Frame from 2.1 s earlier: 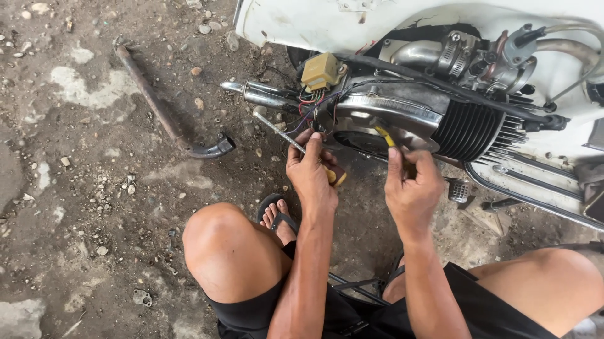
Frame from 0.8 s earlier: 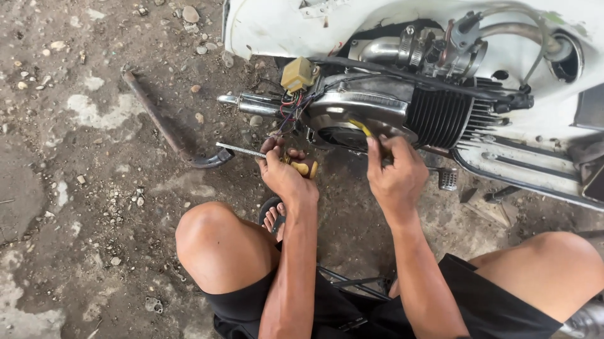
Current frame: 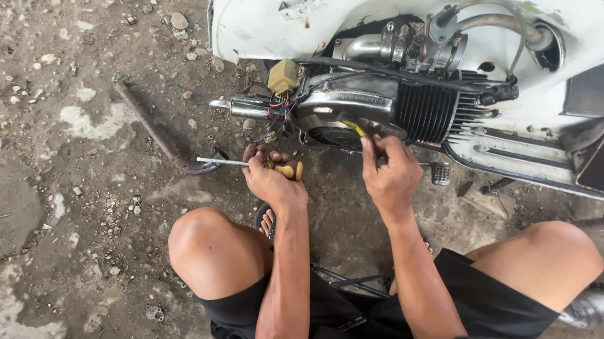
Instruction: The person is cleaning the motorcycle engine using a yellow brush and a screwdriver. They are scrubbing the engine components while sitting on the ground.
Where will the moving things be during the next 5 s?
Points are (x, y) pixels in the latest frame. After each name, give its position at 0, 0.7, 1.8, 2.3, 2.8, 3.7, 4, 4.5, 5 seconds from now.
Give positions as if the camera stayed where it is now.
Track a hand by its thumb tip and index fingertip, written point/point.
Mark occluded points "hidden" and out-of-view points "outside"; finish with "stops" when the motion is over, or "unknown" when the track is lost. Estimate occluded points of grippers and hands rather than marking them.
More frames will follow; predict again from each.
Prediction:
screwdriver with yellow and brown handle: (249, 165) (249, 164) (250, 166) (247, 166) (247, 167) (236, 174) (236, 175) (249, 170) (261, 161)
small yellow brush: (364, 136) (366, 137) (353, 131) (378, 138) (374, 139) (388, 142) (403, 148) (400, 150) (389, 143)
left hand: (262, 154)/(254, 151) (260, 154)/(252, 151) (262, 157)/(253, 152) (259, 158)/(249, 150) (261, 159)/(250, 151) (249, 166)/(237, 155) (249, 166)/(238, 156) (262, 163)/(253, 153) (275, 155)/(268, 145)
right hand: (363, 139)/(371, 149) (368, 140)/(375, 150) (353, 131)/(363, 142) (380, 143)/(386, 154) (371, 140)/(380, 150) (389, 146)/(395, 155) (406, 154)/(409, 164) (404, 155)/(405, 165) (393, 147)/(395, 159)

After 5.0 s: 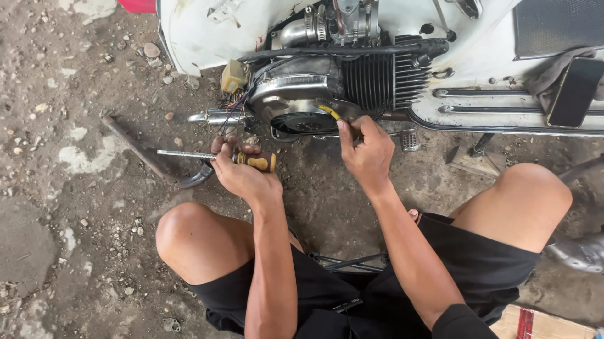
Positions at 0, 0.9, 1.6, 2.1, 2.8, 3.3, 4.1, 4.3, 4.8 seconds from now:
screwdriver with yellow and brown handle: (215, 156) (294, 124) (303, 127) (311, 128) stops
small yellow brush: (339, 119) (350, 125) (359, 130) (351, 127) (353, 130) (351, 128) (356, 131) stops
left hand: (226, 149)/(220, 141) (301, 127)/(305, 101) (308, 137)/(306, 105) (313, 134)/(311, 98) stops
right hand: (343, 121)/(349, 132) (352, 130)/(356, 138) (362, 134)/(360, 144) (355, 133)/(354, 144) (355, 135)/(354, 144) (354, 134)/(354, 144) (360, 137)/(357, 145) stops

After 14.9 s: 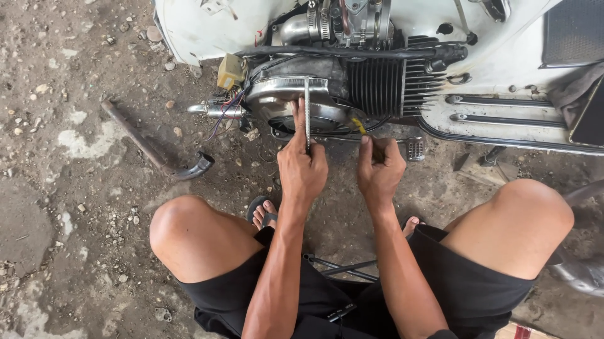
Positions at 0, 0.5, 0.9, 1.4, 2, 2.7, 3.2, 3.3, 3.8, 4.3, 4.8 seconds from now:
screwdriver with yellow and brown handle: (308, 137) (303, 133) (243, 147) (227, 151) (218, 155) (218, 155) (217, 157) (214, 158) stops
small yellow brush: (363, 133) (358, 133) (336, 126) (317, 121) (320, 122) (301, 120) (312, 123) (327, 124) (303, 124) (297, 123) (286, 118)
left hand: (312, 147)/(301, 95) (305, 143)/(301, 109) (268, 142)/(262, 113) (254, 144)/(246, 117) (242, 148)/(234, 123) (244, 148)/(237, 122) (241, 149)/(233, 122) (237, 150)/(230, 123) stops
right hand: (370, 139)/(370, 147) (361, 137)/(362, 147) (336, 126)/(342, 136) (315, 124)/(328, 130) (316, 125)/(329, 133) (301, 123)/(314, 132) (309, 128)/(320, 138) (330, 129)/(339, 139) (303, 129)/(311, 140) (299, 129)/(306, 142) (286, 121)/(294, 137)

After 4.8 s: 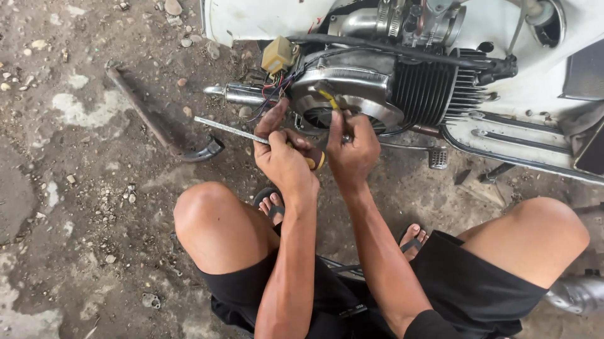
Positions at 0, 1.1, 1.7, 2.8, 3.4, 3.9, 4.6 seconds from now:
screwdriver with yellow and brown handle: (259, 139) (257, 139) (264, 136) (274, 131) stops
small yellow brush: (336, 108) (341, 114) (383, 127) (422, 90) (428, 85) (421, 89) (404, 93)
left hand: (283, 132)/(280, 105) (282, 133)/(278, 106) (288, 130)/(286, 104) (298, 130)/(303, 107) (300, 130)/(304, 110) (296, 126)/(304, 104) (299, 129)/(301, 110)
right hand: (336, 111)/(339, 128) (344, 118)/(343, 132) (385, 133)/(383, 144) (425, 90)/(439, 100) (436, 84)/(452, 99) (423, 87)/(440, 100) (407, 95)/(424, 106)

